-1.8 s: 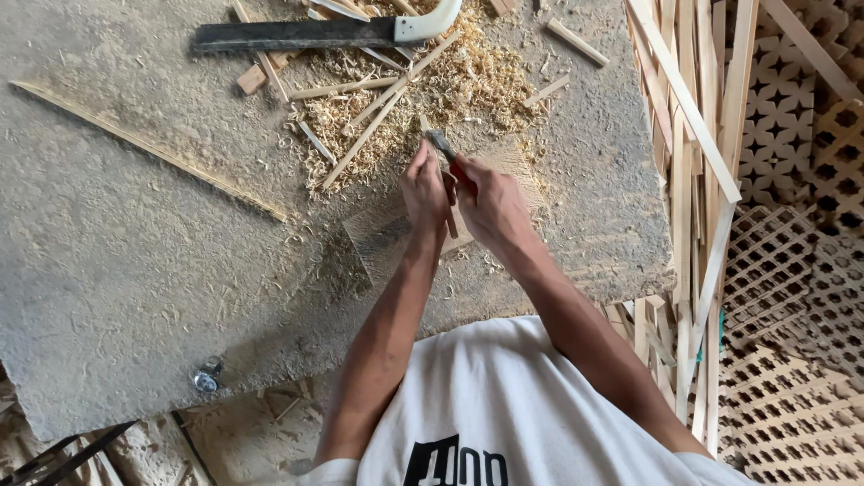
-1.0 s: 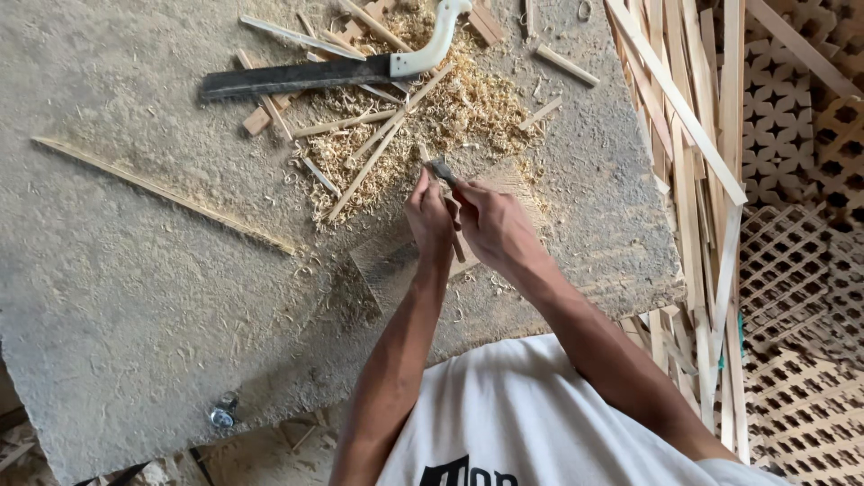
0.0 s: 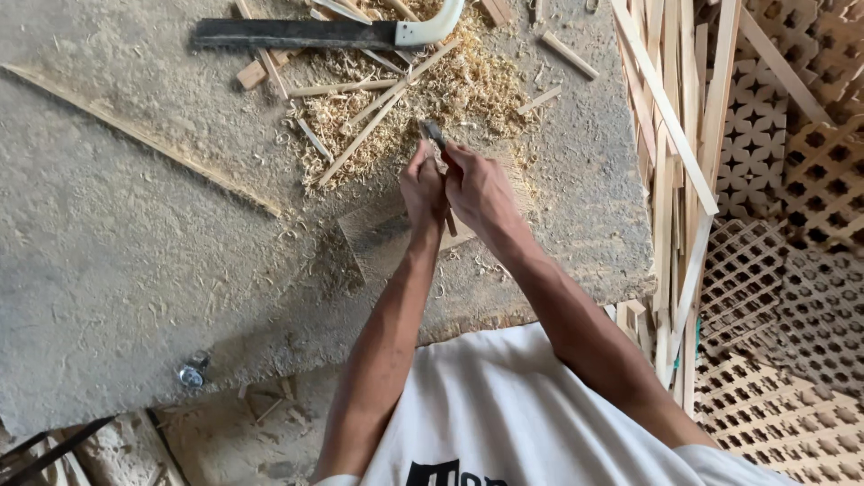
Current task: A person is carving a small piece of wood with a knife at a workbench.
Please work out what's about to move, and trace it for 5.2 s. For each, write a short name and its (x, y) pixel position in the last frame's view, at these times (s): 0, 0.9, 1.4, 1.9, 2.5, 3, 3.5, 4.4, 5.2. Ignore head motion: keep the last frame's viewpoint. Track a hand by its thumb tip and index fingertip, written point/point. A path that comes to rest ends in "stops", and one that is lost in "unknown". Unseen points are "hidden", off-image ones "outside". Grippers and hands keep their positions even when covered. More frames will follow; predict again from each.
red-handled carving knife: (450, 155) (454, 170) (448, 163) (451, 173) (441, 185) (448, 196) (453, 188) (447, 177) (451, 179)
left hand: (435, 160)/(432, 141) (421, 158)/(419, 146) (422, 159)/(421, 146) (423, 156)/(422, 146) (422, 170)/(422, 149) (425, 171)/(423, 157) stops
right hand: (454, 176)/(444, 151) (458, 193)/(446, 167) (451, 177)/(440, 155) (456, 195)/(443, 171) (446, 211)/(437, 185) (453, 218)/(448, 192) (462, 211)/(453, 185) (453, 203)/(443, 170) (458, 203)/(449, 177)

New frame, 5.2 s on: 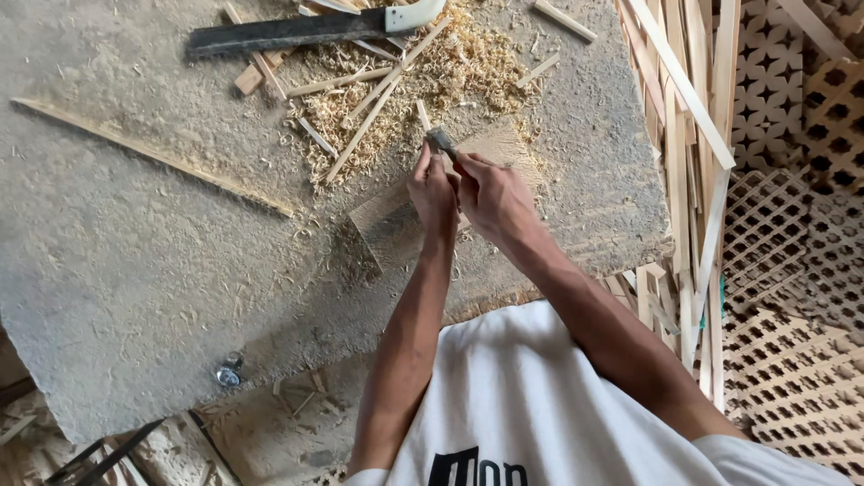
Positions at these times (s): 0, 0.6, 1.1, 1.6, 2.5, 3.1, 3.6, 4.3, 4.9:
red-handled carving knife: (458, 162) (455, 156) (458, 154) (448, 140) (455, 173) (443, 132) (464, 163) (469, 171) (453, 164)
right hand: (467, 185)/(455, 160) (467, 177)/(451, 153) (464, 171)/(449, 147) (451, 155)/(436, 138) (466, 189)/(453, 168) (448, 148)/(435, 126) (474, 191)/(461, 161) (478, 194)/(463, 168) (462, 187)/(451, 159)

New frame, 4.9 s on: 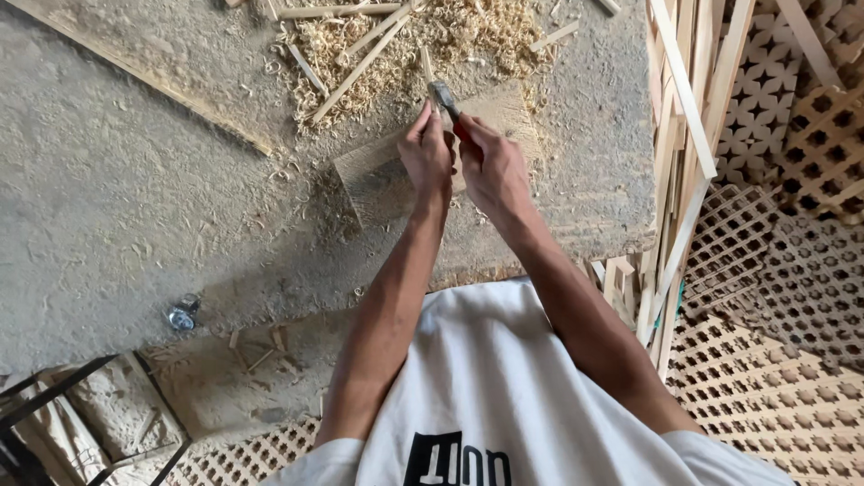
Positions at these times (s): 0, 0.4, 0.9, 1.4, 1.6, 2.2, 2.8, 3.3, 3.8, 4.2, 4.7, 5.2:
red-handled carving knife: (458, 121) (456, 118) (459, 124) (458, 114) (452, 93) (459, 126) (463, 131) (459, 128) (457, 123) (458, 124) (453, 97) (467, 124)
right hand: (464, 147)/(457, 116) (462, 143)/(456, 114) (463, 148)/(454, 115) (463, 139)/(452, 109) (456, 114)/(448, 85) (466, 152)/(453, 119) (471, 159)/(462, 129) (465, 149)/(457, 123) (459, 148)/(453, 115) (459, 144)/(452, 114) (455, 122)/(445, 93) (475, 154)/(463, 118)

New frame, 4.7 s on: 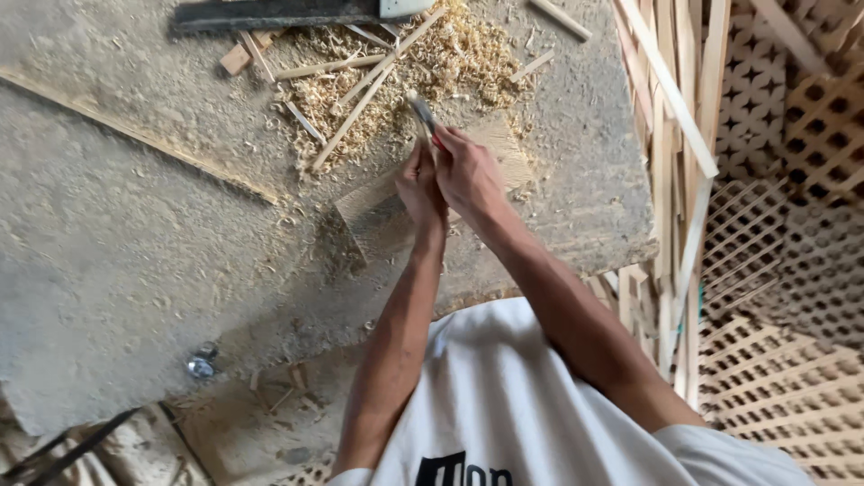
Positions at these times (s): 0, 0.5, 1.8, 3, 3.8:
red-handled carving knife: (435, 134) (449, 158) (437, 141) (442, 155) (466, 164)
left hand: (428, 144)/(427, 136) (426, 154)/(419, 143) (418, 142)/(420, 136) (416, 157)/(420, 147) (417, 163)/(409, 149)
right hand: (438, 156)/(427, 131) (460, 185)/(445, 153) (443, 167)/(427, 134) (447, 183)/(447, 151) (477, 193)/(482, 160)

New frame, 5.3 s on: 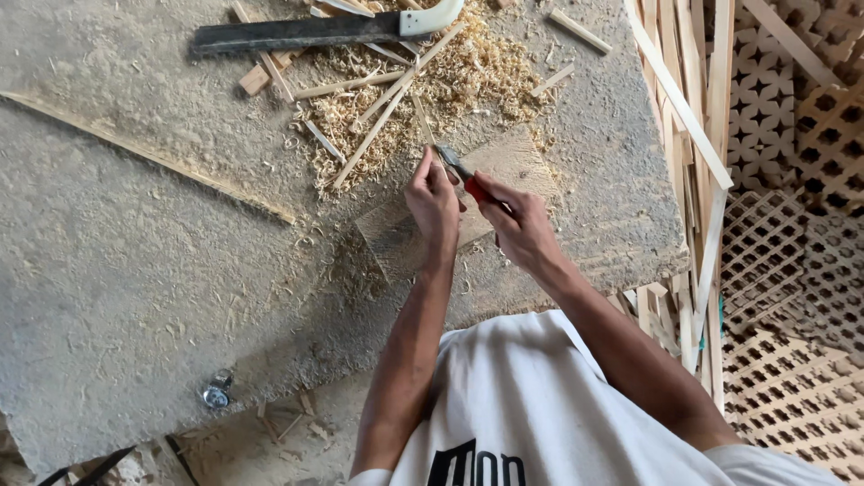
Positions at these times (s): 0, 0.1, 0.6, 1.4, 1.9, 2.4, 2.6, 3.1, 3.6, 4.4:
red-handled carving knife: (470, 184) (471, 188) (463, 172) (470, 184) (472, 176) (464, 171) (454, 154) (455, 154) (442, 134) (454, 127)
left hand: (432, 167)/(425, 150) (434, 170)/(428, 152) (437, 166)/(431, 148) (436, 169)/(430, 153) (437, 170)/(432, 153) (437, 168)/(431, 151) (436, 167)/(434, 153) (436, 166)/(437, 151) (432, 153)/(436, 145) (433, 166)/(448, 166)
right hand: (486, 209)/(476, 181) (487, 216)/(477, 187) (478, 200)/(468, 173) (488, 210)/(475, 182) (491, 203)/(480, 173) (479, 202)/(469, 172) (465, 178)/(456, 154) (466, 180)/(455, 152) (450, 157)/(442, 132) (460, 151)/(470, 115)

